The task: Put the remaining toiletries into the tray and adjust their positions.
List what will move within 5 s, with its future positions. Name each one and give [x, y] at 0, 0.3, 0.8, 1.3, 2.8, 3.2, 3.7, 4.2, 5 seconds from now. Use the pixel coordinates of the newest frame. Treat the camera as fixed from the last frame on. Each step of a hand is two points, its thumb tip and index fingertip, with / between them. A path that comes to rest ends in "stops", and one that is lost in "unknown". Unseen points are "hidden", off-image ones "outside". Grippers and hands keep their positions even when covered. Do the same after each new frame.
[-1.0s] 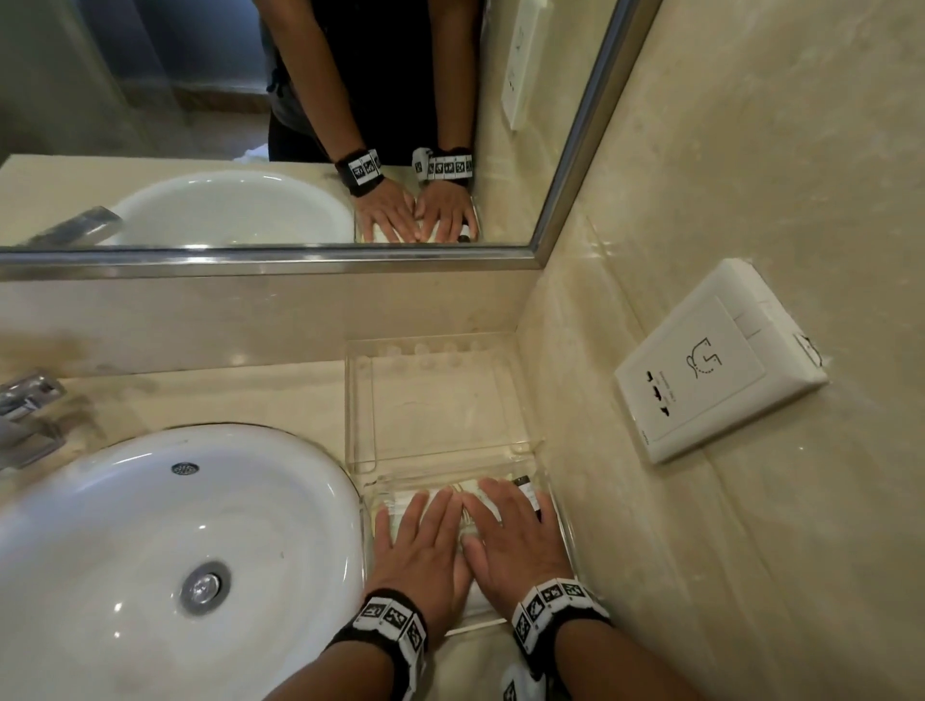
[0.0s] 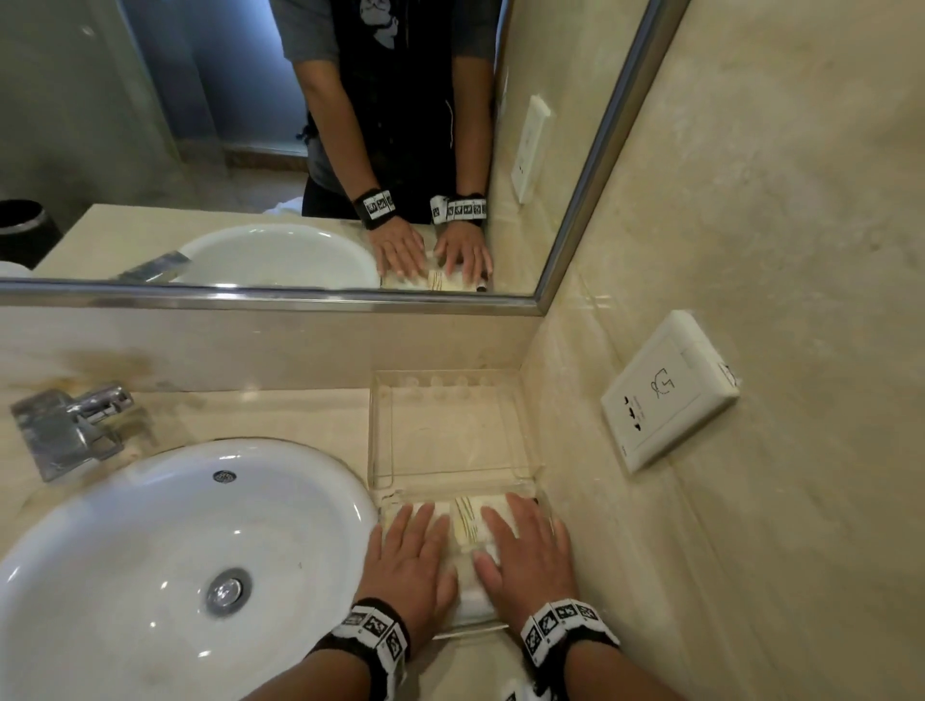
clear plastic tray of toiletries: [464, 561] [460, 568] [461, 570] [467, 567] [464, 529] [463, 525] [459, 505] [456, 483] [452, 455]
left hand: [449, 587]/[439, 541] [401, 587]/[380, 525] [385, 600]/[380, 536] [423, 630]/[397, 537] [418, 603]/[397, 503] [414, 598]/[401, 500] unknown
right hand: [477, 557]/[484, 515] [485, 565]/[499, 524] [498, 602]/[496, 583] [514, 635]/[507, 651] [506, 582]/[499, 597] [505, 576]/[503, 586] [493, 552]/[493, 553] [486, 532]/[482, 540] [479, 495]/[474, 504]

